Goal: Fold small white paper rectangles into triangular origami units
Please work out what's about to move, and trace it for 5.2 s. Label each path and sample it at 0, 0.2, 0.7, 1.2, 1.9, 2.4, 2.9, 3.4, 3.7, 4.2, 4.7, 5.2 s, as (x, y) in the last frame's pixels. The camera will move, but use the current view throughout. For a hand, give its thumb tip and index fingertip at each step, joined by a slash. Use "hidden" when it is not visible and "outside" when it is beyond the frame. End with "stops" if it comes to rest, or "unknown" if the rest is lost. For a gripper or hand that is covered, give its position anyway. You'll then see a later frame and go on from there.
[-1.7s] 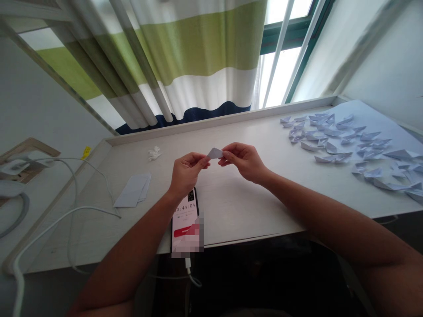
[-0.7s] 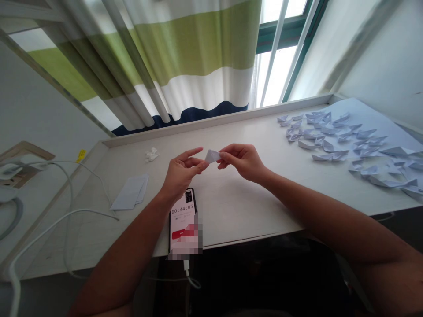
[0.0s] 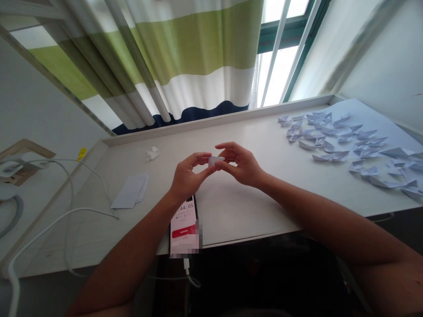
folded white paper boat: (215, 162) (216, 160) (216, 160) (217, 162) (220, 165) (221, 162) (217, 162) (212, 162) (214, 167) (221, 173) (216, 168) (211, 164)
left hand: (220, 167)/(213, 155) (220, 166)/(213, 154) (220, 167)/(213, 155) (220, 171)/(214, 157) (222, 175)/(218, 159) (221, 173)/(217, 158) (215, 162)/(213, 151) (220, 168)/(206, 146) (225, 174)/(214, 155) (223, 171)/(226, 173) (221, 164)/(223, 170) (217, 166)/(217, 164)
right hand: (214, 165)/(214, 151) (215, 164)/(215, 152) (215, 165)/(217, 167) (217, 167)/(223, 172) (217, 170)/(218, 172) (216, 165)/(220, 165) (219, 161)/(217, 162) (217, 165)/(212, 159) (211, 167)/(216, 170) (214, 163)/(228, 173) (214, 164)/(226, 176) (214, 177)/(211, 160)

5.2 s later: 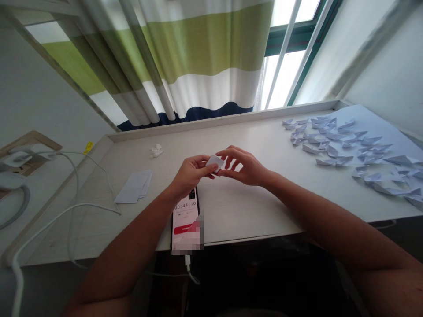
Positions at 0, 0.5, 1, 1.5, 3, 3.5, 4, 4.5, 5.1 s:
left hand: (222, 165)/(221, 163) (222, 163)/(226, 167) (223, 164)/(217, 162) (224, 164)/(220, 159) (223, 164)/(224, 161) (224, 162)/(222, 162) (217, 154)/(221, 151) (220, 163)/(217, 159) (225, 168)/(217, 156)
right hand: (218, 176)/(216, 159) (221, 163)/(225, 167) (220, 161)/(222, 162) (219, 159)/(223, 159) (223, 158)/(223, 163) (218, 161)/(220, 157) (221, 160)/(218, 161) (219, 171)/(213, 171) (220, 162)/(221, 165)

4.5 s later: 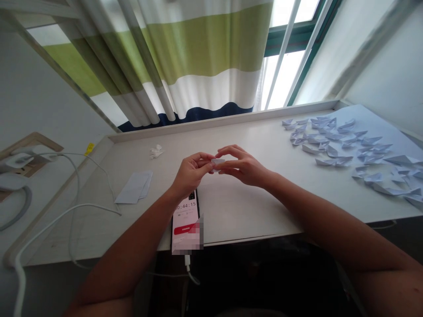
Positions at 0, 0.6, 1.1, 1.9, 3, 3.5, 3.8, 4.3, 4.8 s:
left hand: (220, 164)/(217, 160) (225, 169)/(217, 157) (224, 165)/(217, 161) (225, 166)/(220, 165) (225, 168)/(222, 160) (226, 174)/(223, 162) (224, 169)/(222, 162) (217, 160)/(218, 158) (223, 163)/(217, 157)
right hand: (219, 172)/(213, 172) (220, 163)/(221, 166) (218, 162)/(224, 164) (218, 162)/(219, 162) (216, 163)/(220, 164) (218, 164)/(222, 163) (218, 164)/(220, 164) (218, 166)/(214, 166) (215, 166)/(218, 162)

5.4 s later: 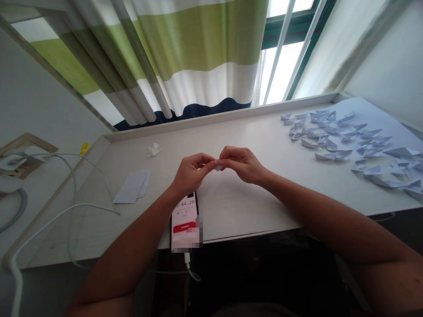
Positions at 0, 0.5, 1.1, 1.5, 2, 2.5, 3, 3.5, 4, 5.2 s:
folded white paper boat: (218, 165) (217, 162) (216, 155) (216, 153) (218, 157) (215, 162) (216, 156) (216, 160) (239, 139) (361, 178)
left hand: (221, 164)/(218, 163) (220, 158)/(216, 159) (212, 154)/(210, 148) (217, 160)/(209, 158) (218, 164)/(211, 158) (218, 167)/(217, 167) (219, 163)/(216, 154) (221, 164)/(216, 165) (240, 136)/(236, 146) (351, 172)/(353, 173)
right hand: (214, 162)/(220, 167) (216, 157)/(220, 163) (220, 148)/(222, 150) (223, 145)/(224, 149) (215, 163)/(223, 156) (218, 165)/(217, 168) (216, 158)/(220, 152) (213, 162)/(218, 168) (236, 142)/(233, 144) (362, 179)/(379, 172)

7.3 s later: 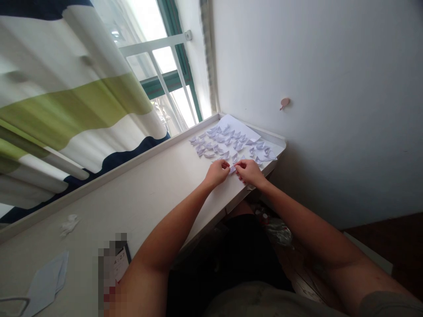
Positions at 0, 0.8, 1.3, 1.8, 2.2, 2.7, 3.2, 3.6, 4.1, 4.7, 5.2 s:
small white paper rectangle: (45, 284) (45, 284) (45, 284) (45, 284) (45, 284) (45, 284) (45, 284) (45, 284) (44, 298) (33, 257) (123, 190)
small white paper rectangle: hidden hidden hidden hidden hidden hidden hidden hidden hidden (26, 265) (118, 195)
left hand: (227, 169)/(230, 169) (224, 172)/(227, 174) (223, 164)/(224, 165) (226, 165)/(226, 166) (223, 167)/(224, 169) (223, 167)/(226, 168) (188, 167)/(188, 169) (36, 290)/(43, 277) (37, 311)/(51, 299) (37, 256)/(49, 246) (121, 191)/(131, 189)
right hand: (235, 168)/(233, 169) (233, 170)/(230, 171) (228, 167)/(226, 169) (226, 163)/(233, 159) (229, 166)/(231, 160) (233, 168)/(230, 164) (197, 169)/(201, 171) (69, 271)/(63, 270) (50, 296)/(56, 295) (23, 239)/(35, 240) (124, 188)/(133, 183)

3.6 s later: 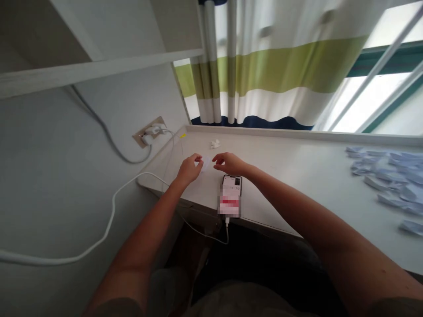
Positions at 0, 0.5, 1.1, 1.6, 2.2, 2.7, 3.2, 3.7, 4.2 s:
small white paper rectangle: (206, 165) (196, 168) (220, 149) (278, 148) (274, 155) (281, 154) (276, 160) (277, 163) (281, 154)
small white paper rectangle: hidden hidden (220, 150) (280, 150) (276, 161) (252, 155) (252, 151) (252, 147) (252, 147)
left hand: (201, 162)/(203, 159) (193, 170)/(196, 170) (224, 150)/(221, 148) (279, 148)/(273, 150) (272, 156)/(263, 158) (257, 147)/(249, 140) (270, 153)/(269, 152) (274, 162)/(272, 152) (279, 158)/(273, 161)
right hand: (215, 167)/(212, 164) (198, 169)/(198, 171) (224, 136)/(225, 141) (283, 147)/(283, 147) (279, 152)/(281, 159) (288, 151)/(287, 158) (288, 154)/(283, 156) (278, 158)/(275, 162) (287, 151)/(282, 156)

